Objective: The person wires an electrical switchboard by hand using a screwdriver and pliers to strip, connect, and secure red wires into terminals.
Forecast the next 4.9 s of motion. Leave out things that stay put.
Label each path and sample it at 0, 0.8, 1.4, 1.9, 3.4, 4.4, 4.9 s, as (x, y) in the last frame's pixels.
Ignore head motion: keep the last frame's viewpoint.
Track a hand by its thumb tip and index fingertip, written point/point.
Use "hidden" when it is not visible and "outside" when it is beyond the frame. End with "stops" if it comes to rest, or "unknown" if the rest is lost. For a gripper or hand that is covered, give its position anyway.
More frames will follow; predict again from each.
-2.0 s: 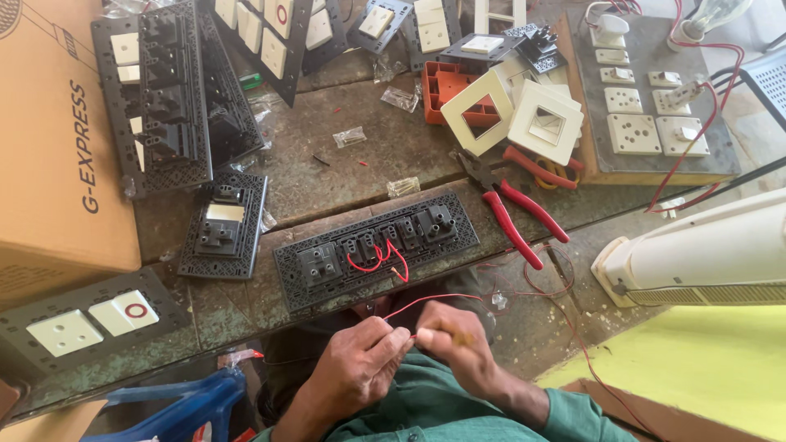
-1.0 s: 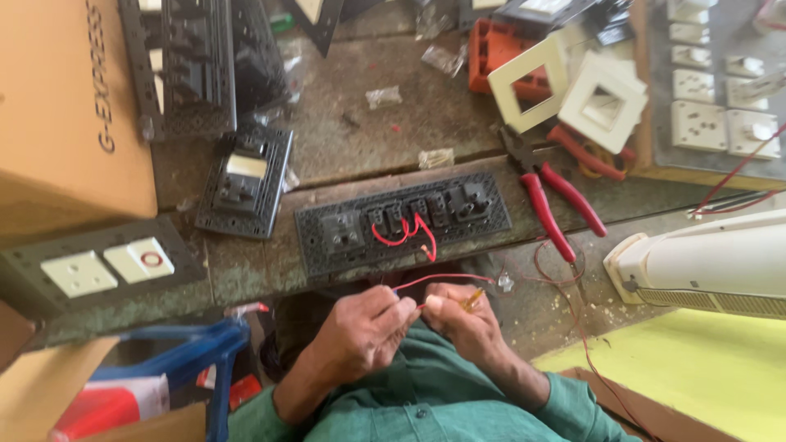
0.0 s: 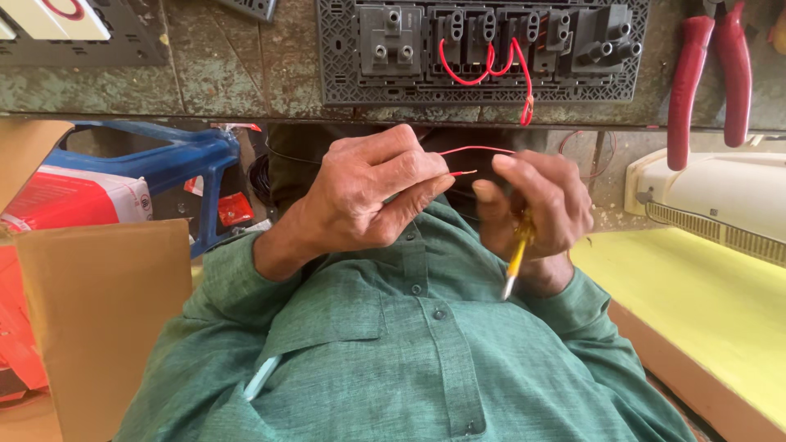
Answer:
yellow screwdriver: (518, 254) (521, 193) (501, 257) (498, 258) outside outside outside
long red wire: (473, 149) (456, 140) (457, 155) (452, 160) (446, 121) (431, 124) (424, 128)
left hand: (449, 184)/(444, 172) (443, 192)/(454, 175) (442, 199)/(437, 185) (424, 203)/(427, 182) (415, 36)/(396, 27) stops
right hand: (484, 178)/(502, 165) (476, 166)/(475, 158) (461, 177)/(460, 172) (468, 175)/(469, 172) (563, 7)/outside outside (482, 17)/outside

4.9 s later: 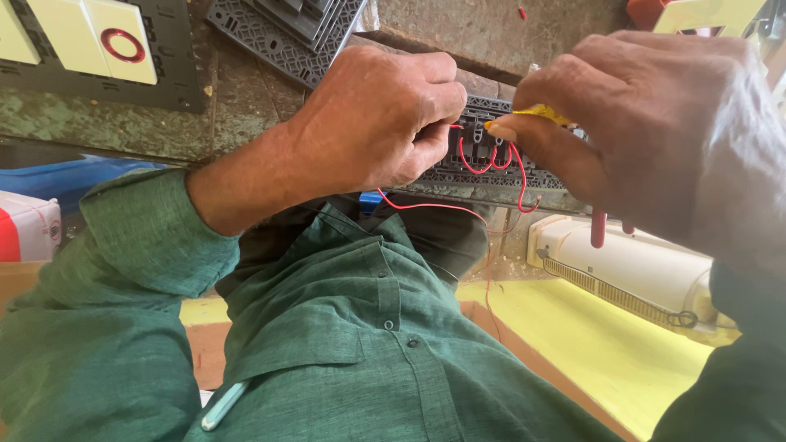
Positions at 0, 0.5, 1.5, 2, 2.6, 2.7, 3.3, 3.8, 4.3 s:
yellow screwdriver: (540, 114) (508, 124) (536, 119) (535, 121) (541, 119) (539, 122) (542, 115) (543, 107) (533, 118)
right hand: (518, 138)/(529, 106) (515, 137)/(533, 95) (528, 143)/(534, 106) (524, 142)/(533, 106) (511, 145)/(531, 94) (503, 139)/(534, 89) (506, 129)/(542, 61) (495, 125)/(541, 58) (499, 130)/(545, 81)

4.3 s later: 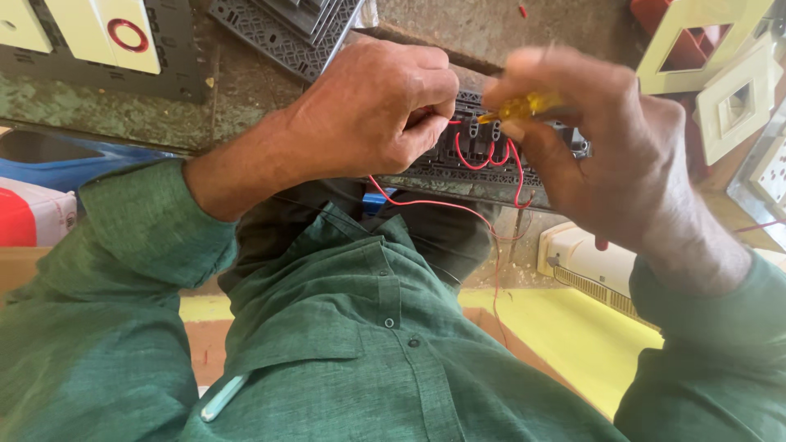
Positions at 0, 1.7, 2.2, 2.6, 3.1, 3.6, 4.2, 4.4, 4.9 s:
yellow screwdriver: (526, 107) hidden hidden hidden hidden hidden hidden hidden (584, 59)
red-handled pliers: (602, 243) (602, 243) (602, 243) (602, 243) (632, 182) (582, 201) (601, 212) (610, 265) (491, 259)
long red wire: (442, 204) (473, 219) (450, 215) (463, 214) (490, 206) (485, 212) (468, 220) (446, 225) (428, 211)
left hand: (439, 124)/(428, 114) (415, 148)/(407, 95) (371, 183)/(377, 162) (368, 174)/(382, 156) (381, 187)/(395, 178) (401, 193)/(413, 186) (391, 177)/(404, 165) (365, 158)/(382, 156) (382, 193)/(391, 184)
right hand: (493, 120)/(536, 68) (549, 44)/(550, 48) unknown

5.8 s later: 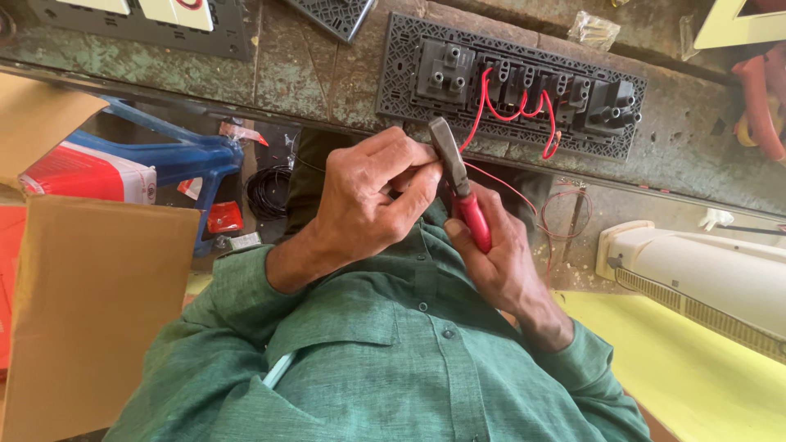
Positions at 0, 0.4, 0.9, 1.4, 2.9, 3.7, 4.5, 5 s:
red-handled pliers: (461, 190) (466, 226) (532, 215) (520, 175) (542, 162) (615, 126) (757, 75) outside
long red wire: (491, 177) (492, 193) (476, 181) (484, 168) (503, 166) (508, 161) (559, 171) (553, 163)
short red wire piece: hidden (448, 101) (470, 108) (499, 84) (492, 80) (509, 84) (481, 91) (501, 63)
left hand: (435, 168)/(438, 162) (397, 146)/(404, 136) (438, 155)/(477, 127) (517, 131)/(521, 116) (501, 141)/(504, 129) (505, 98)/(498, 114) (494, 154)/(508, 132) (479, 116)/(491, 88)
right hand: (451, 224)/(460, 184) (458, 264)/(448, 247) (528, 268)/(498, 217) (494, 220)/(483, 203) (509, 199)/(534, 150) (587, 198)/(544, 162) (678, 103)/(741, 71) outside

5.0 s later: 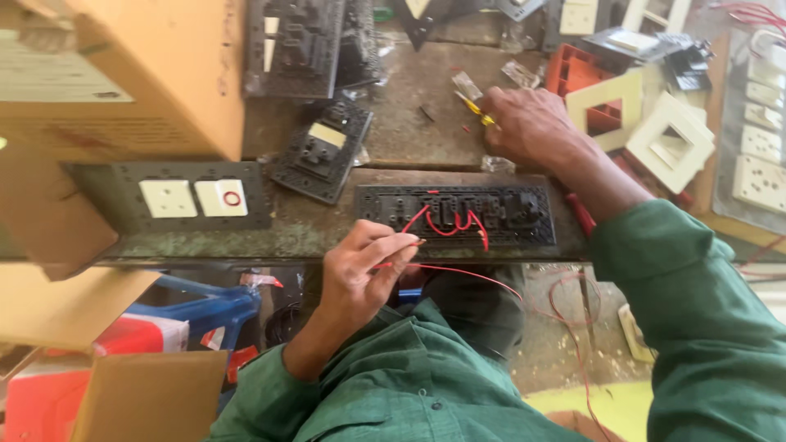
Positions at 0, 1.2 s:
yellow screwdriver: (479, 113) (472, 289)
long red wire: (467, 271) (439, 265)
left hand: (411, 252)/(411, 235) (430, 256)/(437, 240)
right hand: (488, 128)/(484, 109) (449, 245)/(467, 258)

